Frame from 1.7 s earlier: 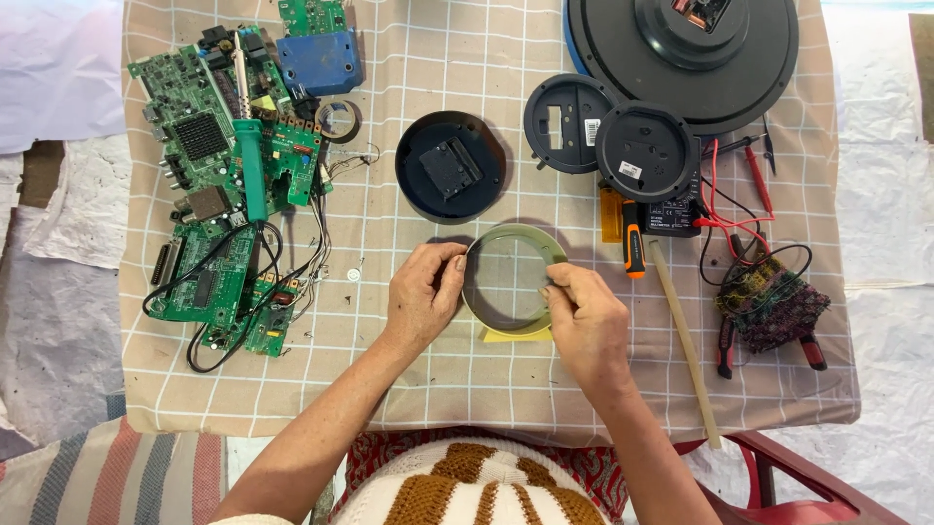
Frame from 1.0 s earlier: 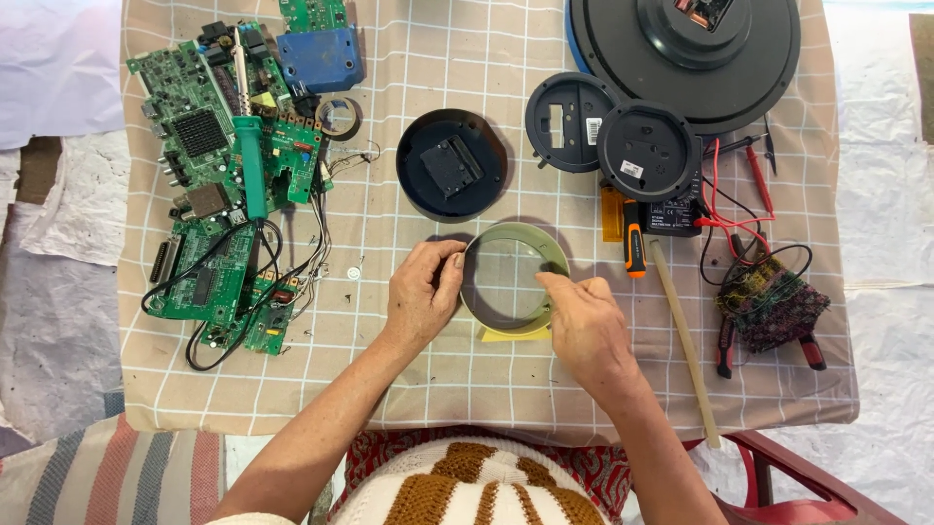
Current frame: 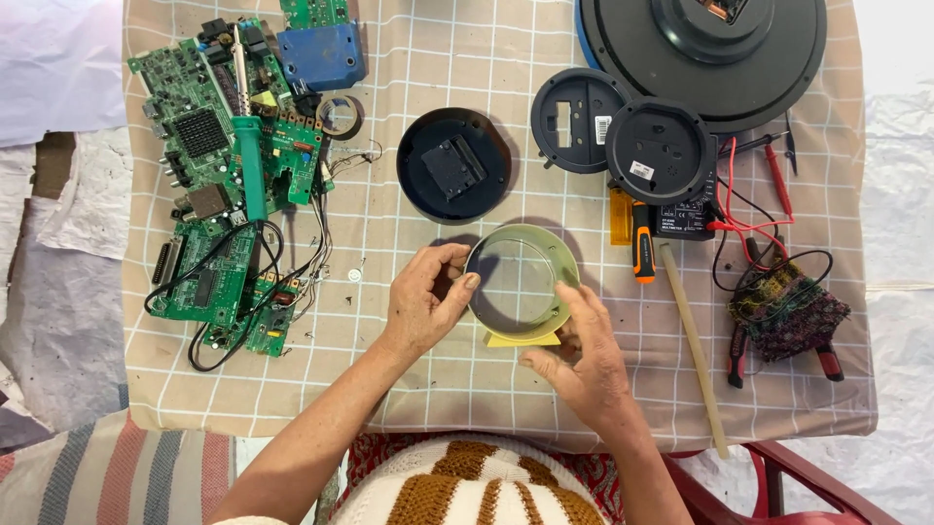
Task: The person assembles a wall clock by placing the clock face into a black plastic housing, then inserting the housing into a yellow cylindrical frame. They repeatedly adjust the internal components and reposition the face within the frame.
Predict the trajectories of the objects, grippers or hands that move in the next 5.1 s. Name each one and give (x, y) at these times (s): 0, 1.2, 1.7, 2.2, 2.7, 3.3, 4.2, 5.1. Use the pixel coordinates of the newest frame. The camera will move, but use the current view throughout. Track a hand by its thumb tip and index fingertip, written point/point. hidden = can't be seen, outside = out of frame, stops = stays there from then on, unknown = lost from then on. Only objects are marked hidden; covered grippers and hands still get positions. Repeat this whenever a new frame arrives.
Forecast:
yellow cylindrical clock frame: (522, 281) (533, 305) (524, 312) (527, 311) (543, 268) (513, 277) stops
clock face with black backing: (454, 168) (454, 168) (454, 168) (454, 168) (454, 168) (454, 168) (440, 182) (442, 174)
black plastic ring housing: (454, 163) (454, 163) (454, 163) (454, 163) (454, 163) (454, 163) (444, 180) (428, 182)
left hand: (474, 275)/(465, 252) (440, 284)/(517, 292) (431, 284)/(518, 279) (441, 282)/(517, 275) (443, 490)/(521, 432) (467, 284)/(409, 186) (445, 242)/(432, 234) (439, 244)/(361, 174)
right hand: (523, 357)/(564, 285) (530, 372)/(548, 352) (525, 381)/(543, 361) (533, 379)/(548, 357) (550, 335)/(565, 311) (622, 351)/(641, 324) (453, 212)/(468, 168) (422, 184)/(447, 130)

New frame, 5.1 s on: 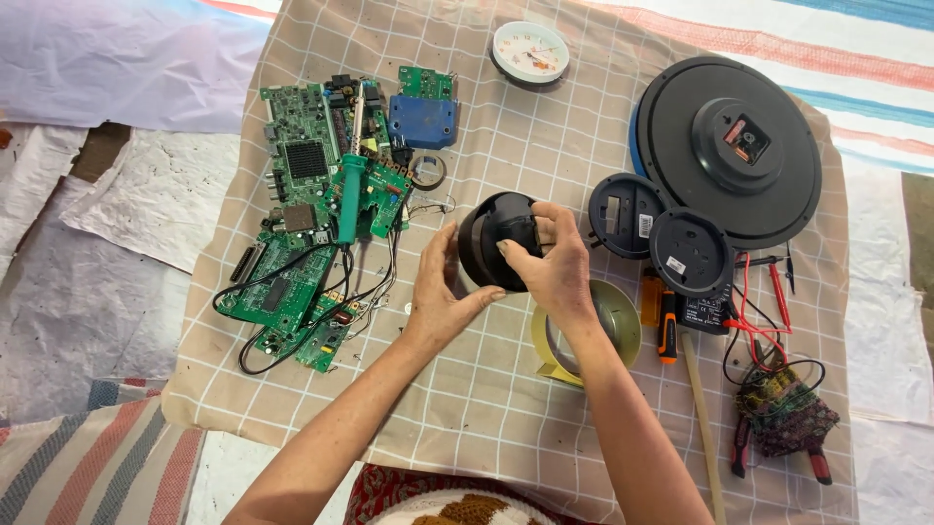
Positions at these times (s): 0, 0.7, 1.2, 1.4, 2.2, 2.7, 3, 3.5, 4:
yellow cylindrical clock frame: (587, 330) (587, 330) (587, 330) (587, 330) (612, 338) (592, 341) (603, 367) (596, 367) (591, 376)
clock face with black backing: (512, 238) (539, 225) (617, 341) (634, 369) (664, 431) (679, 442) (680, 441) (690, 434) (668, 429)
left hand: (505, 297)/(451, 225) (505, 285)/(458, 223) (496, 320)/(481, 284) (509, 345)/(503, 316) (569, 307)/(558, 278) (548, 317)/(557, 285) (562, 405)/(539, 340) (554, 413)/(553, 376) (556, 424)/(547, 358)
right hand: (503, 244)/(533, 204) (547, 226)/(574, 193) (686, 341)/(660, 313) (699, 363)/(673, 341) (731, 428)/(716, 410) (741, 444)/(727, 423) (733, 444)/(721, 426) (738, 453)/(724, 437) (723, 443)/(714, 431)

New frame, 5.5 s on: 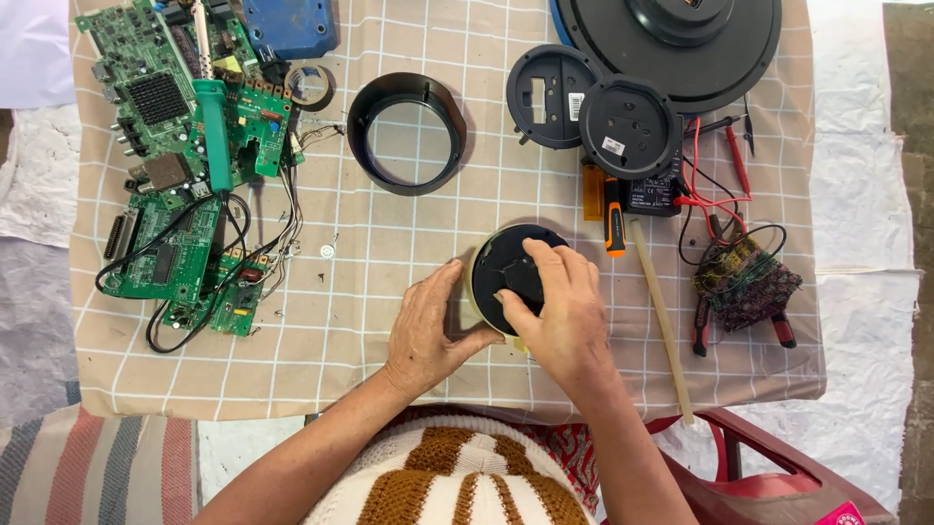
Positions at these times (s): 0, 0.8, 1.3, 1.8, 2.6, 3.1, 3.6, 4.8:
left hand: (500, 337)/(458, 265) (501, 336)/(464, 267) (501, 335)/(472, 271) (499, 330)/(489, 294) stops
right hand: (504, 295)/(527, 243) (506, 297)/(512, 247) (539, 297)/(570, 254) (503, 301)/(533, 258) (505, 296)/(525, 260) (504, 287)/(524, 247) (538, 316)/(524, 248) (504, 306)/(533, 248)

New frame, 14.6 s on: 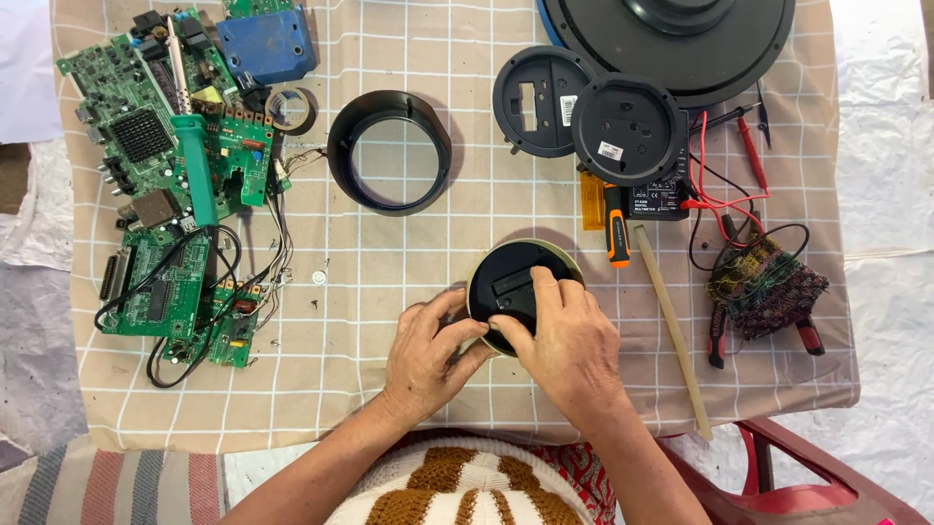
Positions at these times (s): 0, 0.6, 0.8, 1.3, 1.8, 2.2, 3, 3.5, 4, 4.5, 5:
right hand: (497, 319)/(536, 271) (510, 331)/(526, 280) (517, 332)/(522, 280) (513, 329)/(526, 279) (509, 324)/(524, 279) (540, 329)/(514, 277) (499, 317)/(538, 275) (505, 320)/(543, 273) (503, 317)/(546, 275) (499, 320)/(542, 274) (506, 331)/(534, 257)

